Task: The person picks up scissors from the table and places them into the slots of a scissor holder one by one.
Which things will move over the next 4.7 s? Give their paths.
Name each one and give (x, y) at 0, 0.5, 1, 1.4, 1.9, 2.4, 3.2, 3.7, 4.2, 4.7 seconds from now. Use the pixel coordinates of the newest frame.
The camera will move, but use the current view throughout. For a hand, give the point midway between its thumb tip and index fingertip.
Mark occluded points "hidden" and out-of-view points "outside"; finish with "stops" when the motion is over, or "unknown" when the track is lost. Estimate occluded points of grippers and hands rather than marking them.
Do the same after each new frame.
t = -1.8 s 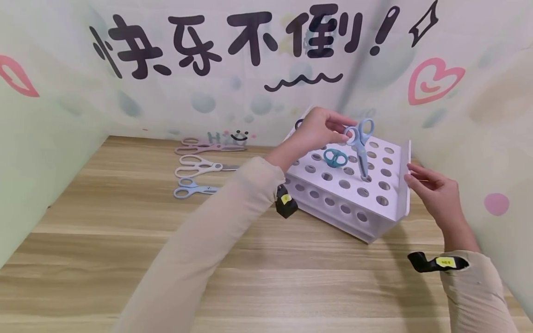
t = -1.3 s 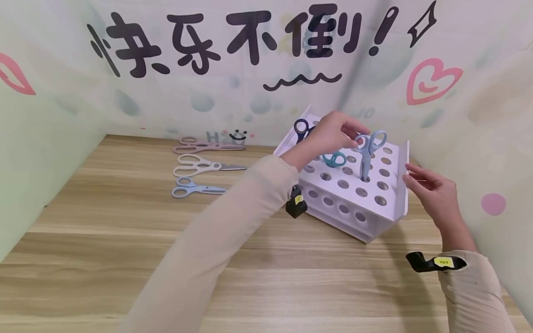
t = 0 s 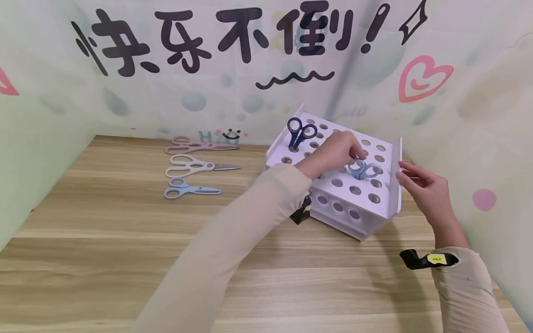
left hand: (358, 159) (359, 160) (356, 155) (344, 148) (319, 150) (264, 148) (184, 159) (167, 182) (169, 191) (171, 193)

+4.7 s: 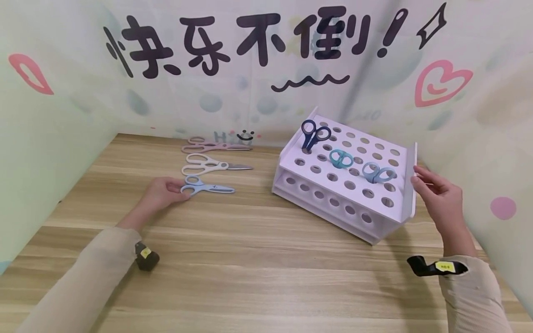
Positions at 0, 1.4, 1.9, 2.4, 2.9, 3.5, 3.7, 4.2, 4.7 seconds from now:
light blue scissors: (203, 187) (203, 186) (204, 183) (209, 177) (213, 171) (224, 165) (227, 163) (244, 152) (267, 134)
left hand: (187, 190) (186, 187) (186, 181) (192, 172) (202, 164) (214, 154) (218, 152) (234, 139) (256, 120)

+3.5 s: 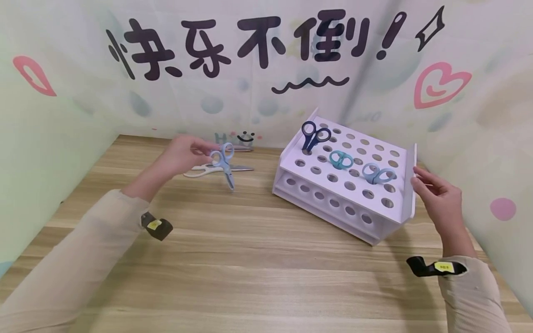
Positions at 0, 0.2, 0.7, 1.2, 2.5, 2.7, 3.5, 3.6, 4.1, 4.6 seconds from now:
light blue scissors: (226, 166) (229, 163) (245, 152) (266, 135) (304, 120) (310, 128) (304, 150) (304, 152) (302, 158) (302, 158)
left hand: (214, 155) (219, 153) (235, 140) (257, 121) (301, 103) (305, 110) (301, 136) (300, 139) (297, 147) (297, 147)

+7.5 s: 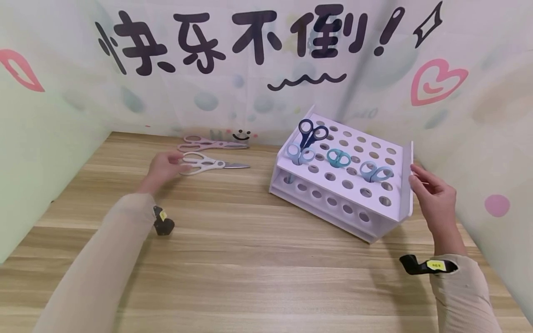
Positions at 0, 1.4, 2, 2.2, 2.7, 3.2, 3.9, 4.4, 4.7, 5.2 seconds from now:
large white scissors: (212, 164) (210, 163) (209, 161) (209, 159) (212, 156) (217, 150) (223, 143) (222, 139) (222, 140) (224, 155)
left hand: (187, 162) (186, 169) (185, 166) (185, 164) (186, 158) (194, 149) (202, 138) (204, 128) (205, 125) (215, 129)

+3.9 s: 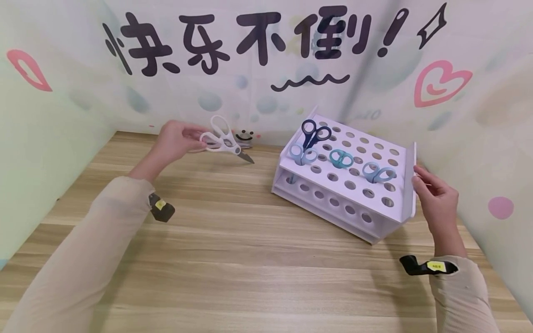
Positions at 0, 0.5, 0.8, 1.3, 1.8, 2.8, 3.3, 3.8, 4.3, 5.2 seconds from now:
large white scissors: (228, 143) (227, 139) (226, 140) (230, 152) (247, 158) (304, 146) (329, 140) (342, 133) (345, 132) (343, 158)
left hand: (206, 138) (208, 128) (210, 125) (219, 129) (238, 133) (299, 115) (329, 102) (343, 91) (344, 92) (342, 128)

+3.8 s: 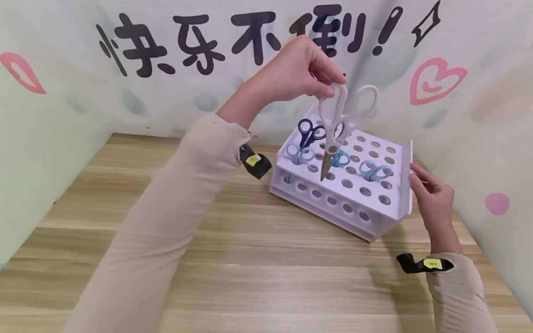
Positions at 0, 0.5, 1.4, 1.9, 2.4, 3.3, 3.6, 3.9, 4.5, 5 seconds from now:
large white scissors: (338, 131) (341, 131) (340, 157) (339, 161) stops
left hand: (337, 90) (339, 91) (338, 126) (338, 132) (337, 130) (284, 106) (253, 103) (224, 104) (194, 125) (185, 139)

